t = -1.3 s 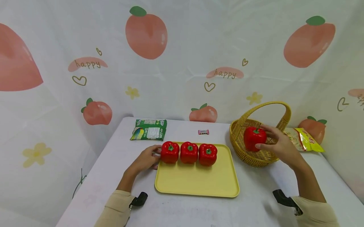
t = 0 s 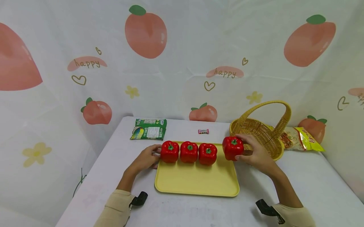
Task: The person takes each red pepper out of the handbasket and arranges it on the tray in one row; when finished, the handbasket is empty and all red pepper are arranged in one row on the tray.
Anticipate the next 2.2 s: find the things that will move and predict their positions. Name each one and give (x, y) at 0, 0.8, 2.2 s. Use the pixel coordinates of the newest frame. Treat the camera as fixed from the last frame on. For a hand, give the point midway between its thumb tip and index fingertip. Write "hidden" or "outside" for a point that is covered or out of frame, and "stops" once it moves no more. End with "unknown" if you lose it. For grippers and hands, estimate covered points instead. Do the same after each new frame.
red bell pepper: (233, 148) (228, 152) (226, 156)
right hand: (234, 146) (229, 152) (226, 156)

